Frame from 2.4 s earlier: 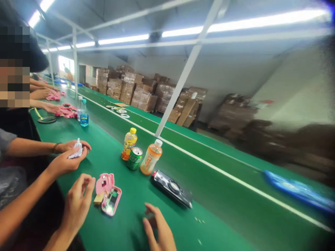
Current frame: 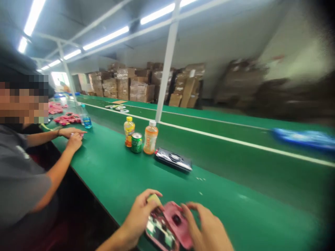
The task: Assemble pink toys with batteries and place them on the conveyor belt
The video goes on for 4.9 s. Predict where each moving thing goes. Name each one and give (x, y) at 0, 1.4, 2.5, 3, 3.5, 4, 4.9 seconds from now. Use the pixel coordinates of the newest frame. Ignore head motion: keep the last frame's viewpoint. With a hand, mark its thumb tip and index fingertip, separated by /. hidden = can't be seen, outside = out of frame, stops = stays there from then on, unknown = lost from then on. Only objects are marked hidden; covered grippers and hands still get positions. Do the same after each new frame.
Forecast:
pink toy camera: (167, 227) (161, 239) (161, 225) (165, 237) outside outside outside
silver battery with yellow tape: (154, 201) (159, 204) (153, 203) (162, 215) (175, 233) (172, 245) (170, 246)
left hand: (163, 198)/(163, 196) (164, 208)/(162, 198) unknown
right hand: (186, 206)/(186, 209) (167, 207)/(164, 211) (158, 222)/(150, 220) unknown

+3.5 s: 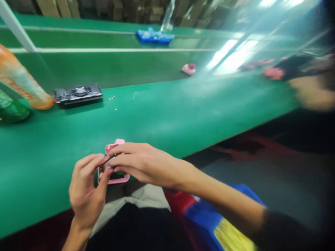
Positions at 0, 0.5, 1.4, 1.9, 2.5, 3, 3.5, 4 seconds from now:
pink toy camera: (116, 164) (115, 166) (119, 163) (115, 162) (107, 171) (93, 150) (98, 125) (103, 122)
silver battery with yellow tape: (106, 161) (114, 176) (114, 173) (116, 171) (108, 175) hidden hidden hidden
left hand: (107, 169)/(101, 159) (104, 176)/(109, 161) (105, 181)/(110, 164) (108, 183)/(115, 165) (102, 183)/(97, 164) (75, 152)/(74, 137) (79, 127)/(83, 117) (91, 122)/(89, 117)
right hand: (114, 169)/(103, 167) (128, 174)/(115, 176) (124, 177)/(113, 173) (125, 145)/(123, 148) (100, 152)/(110, 151) (96, 139)/(78, 140) (103, 127)/(104, 129) (113, 125)/(103, 126)

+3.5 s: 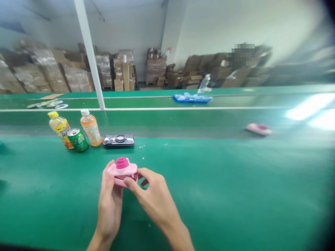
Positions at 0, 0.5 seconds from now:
left hand: (111, 171)/(115, 162) (119, 170)/(119, 162)
right hand: (126, 176)/(126, 178) (133, 177)/(126, 175)

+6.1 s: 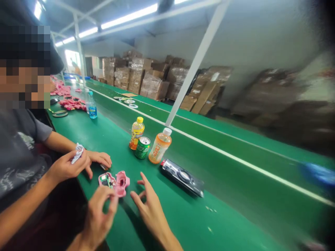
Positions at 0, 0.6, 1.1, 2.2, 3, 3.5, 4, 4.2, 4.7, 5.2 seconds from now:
pink toy camera: (114, 184) (138, 226) (148, 230) outside (137, 222) (148, 241) (151, 250) (153, 250) outside outside
silver battery with yellow tape: hidden (127, 202) (133, 224) (136, 230) (144, 246) outside outside (155, 250) (152, 241) (152, 246)
left hand: (98, 187)/(103, 184) (127, 215)/(128, 190) (139, 219)/(137, 218) (141, 222)/(143, 224) unknown
right hand: (133, 193)/(138, 176) (158, 221)/(154, 219) (141, 230)/(135, 211) (143, 223)/(140, 222) unknown

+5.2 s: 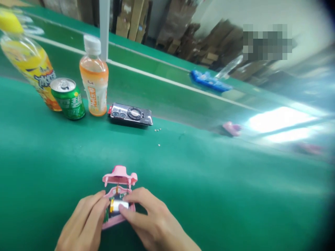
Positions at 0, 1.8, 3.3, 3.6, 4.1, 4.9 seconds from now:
pink toy camera: (118, 197) (102, 177) (122, 164) (112, 152) (116, 150) (124, 163)
right hand: (126, 212)/(117, 213) (118, 184)/(120, 180) (135, 173)/(148, 183) (127, 165)/(134, 170) (136, 155)/(136, 168) (143, 188)/(129, 170)

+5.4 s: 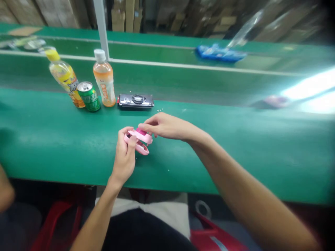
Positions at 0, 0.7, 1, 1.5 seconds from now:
pink toy camera: (139, 140) (139, 134) (140, 132) (140, 129)
left hand: (132, 132)/(133, 130) (127, 124)/(133, 123) (127, 126)/(130, 122) (131, 123)/(130, 121)
right hand: (136, 128)/(140, 136) (144, 123)/(138, 124) (138, 139)/(144, 141) (143, 131)/(141, 134)

